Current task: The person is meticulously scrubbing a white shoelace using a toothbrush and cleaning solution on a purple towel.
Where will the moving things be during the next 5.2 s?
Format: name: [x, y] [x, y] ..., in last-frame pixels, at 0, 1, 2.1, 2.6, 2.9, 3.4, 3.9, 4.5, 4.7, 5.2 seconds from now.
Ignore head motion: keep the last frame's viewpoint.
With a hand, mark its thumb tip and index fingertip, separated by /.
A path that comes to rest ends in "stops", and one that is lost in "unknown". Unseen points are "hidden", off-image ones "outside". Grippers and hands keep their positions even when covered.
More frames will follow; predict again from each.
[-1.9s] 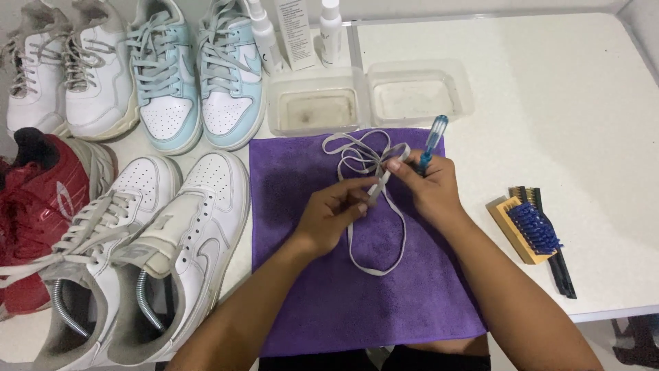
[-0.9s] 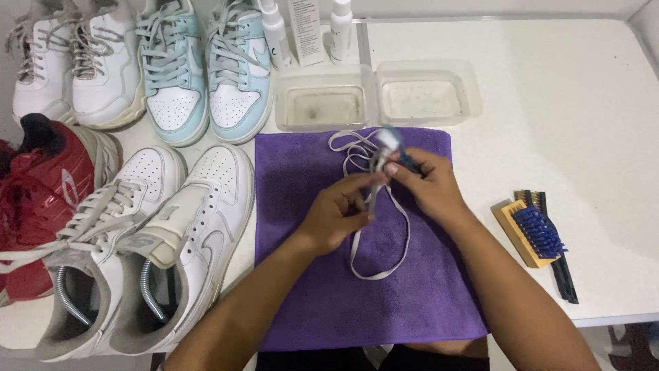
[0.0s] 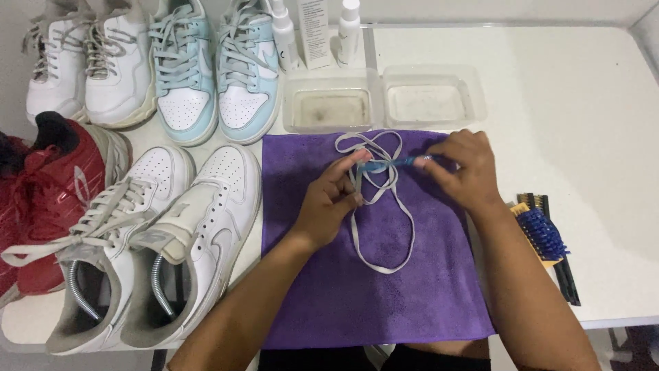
blue toothbrush: [404, 162] [393, 177] [395, 172] [398, 176] [400, 174] [403, 143] [383, 164] [413, 159] [417, 155] [418, 157]
left hand: [359, 198]/[362, 151] [359, 200]/[361, 150] [360, 203]/[364, 155] [364, 202]/[362, 150] [359, 200]/[356, 150] [361, 186]/[351, 139] [364, 185]/[356, 149] [376, 199]/[377, 168] [382, 205]/[380, 165] [385, 212]/[384, 166]
right hand: [413, 163]/[427, 155] [400, 177]/[405, 173] [403, 168]/[410, 162] [407, 173]/[419, 165] [410, 171]/[419, 166] [394, 167]/[390, 172] [363, 197]/[366, 188] [383, 160]/[386, 180] [384, 159]/[389, 183] [388, 155]/[400, 184]

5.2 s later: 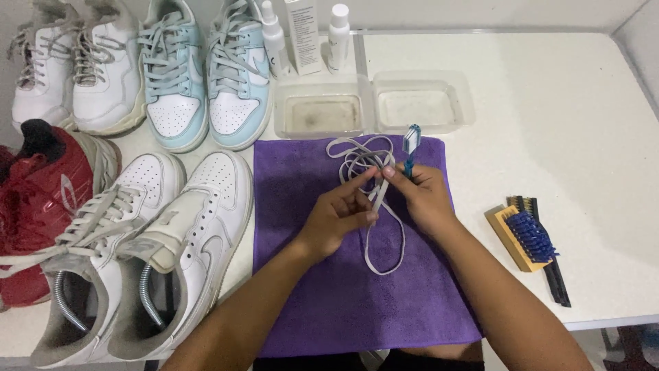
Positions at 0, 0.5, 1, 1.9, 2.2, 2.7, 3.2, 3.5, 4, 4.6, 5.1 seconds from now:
white shoelace: [377, 185] [381, 187] [371, 186] [364, 183] [365, 183] [362, 182] stops
blue toothbrush: [409, 162] [415, 157] [390, 169] [397, 169] [399, 169] [398, 172] [396, 114] [367, 91] [340, 100] [390, 116] [402, 125]
left hand: [377, 217]/[375, 171] [379, 224]/[382, 180] [372, 222]/[379, 183] [356, 207]/[360, 163] [356, 205]/[358, 161] [348, 200]/[347, 158] [350, 200]/[350, 157] [351, 202]/[345, 154] [351, 203]/[348, 153] stops
right hand: [379, 159]/[391, 188] [382, 157]/[386, 176] [375, 176]/[375, 171] [405, 168]/[427, 160] [404, 169]/[425, 160] [403, 172]/[422, 162] [412, 120]/[429, 115] [384, 96]/[401, 93] [352, 102]/[365, 97] [407, 113]/[417, 109] [422, 126]/[437, 122]

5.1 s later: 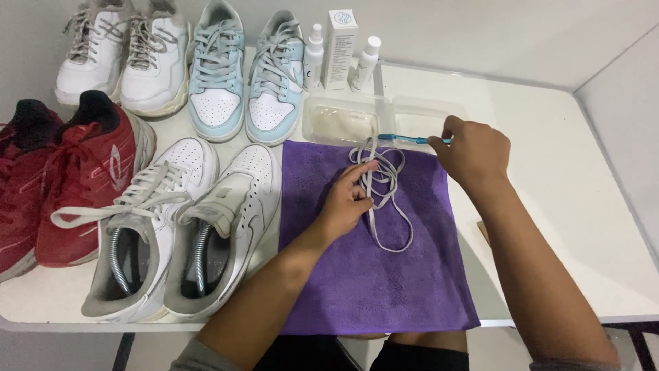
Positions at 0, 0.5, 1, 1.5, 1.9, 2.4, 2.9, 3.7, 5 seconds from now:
white shoelace: [380, 185] [382, 185] [385, 184] [388, 185] [387, 186] [390, 185] stops
blue toothbrush: [418, 140] [431, 147] [422, 144] [406, 170] [405, 172] [415, 175] [439, 150] [446, 147] [416, 178]
left hand: [368, 204]/[375, 161] [369, 204]/[377, 160] [374, 206]/[380, 160] [376, 202]/[375, 155] [376, 205]/[381, 163] [389, 217]/[408, 203] [391, 217]/[405, 204] [390, 216]/[402, 205] [394, 211]/[400, 175]
right hand: [436, 142]/[448, 141] [451, 150]/[464, 152] [436, 153]/[439, 160] [413, 175]/[418, 182] [409, 175]/[412, 183] [393, 185]/[392, 188] [412, 163]/[413, 169] [420, 158]/[417, 161] [396, 182]/[397, 177]

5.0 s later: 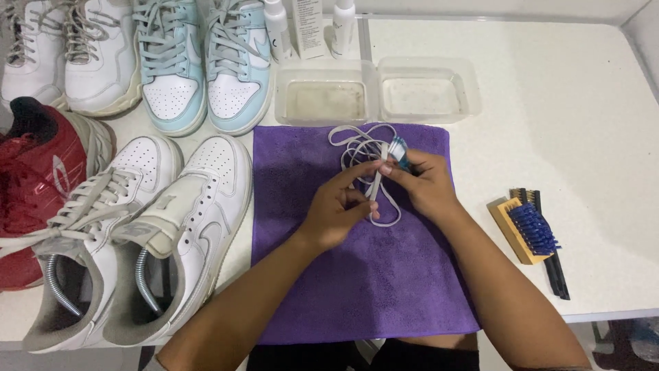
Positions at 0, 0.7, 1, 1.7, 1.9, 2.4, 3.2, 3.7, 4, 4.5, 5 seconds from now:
blue toothbrush: [404, 160] [404, 159] [393, 161] [391, 167] [390, 171] [389, 171] [391, 164] [389, 173] [388, 171] [398, 160] [404, 151]
left hand: [376, 204]/[381, 160] [363, 195]/[370, 161] [355, 189]/[364, 157] [351, 191]/[356, 149] [355, 194]/[356, 149] [354, 196]/[358, 149] [355, 196]/[359, 151] [360, 197]/[361, 151] stops
right hand: [379, 167]/[380, 161] [403, 167]/[387, 149] [400, 161]/[403, 153] [398, 165]/[412, 156] [395, 168]/[411, 160] [395, 169]/[409, 162] [395, 163]/[409, 158] [390, 174]/[405, 165] [395, 168]/[411, 160] [402, 159]/[417, 154] [413, 150]/[427, 150]

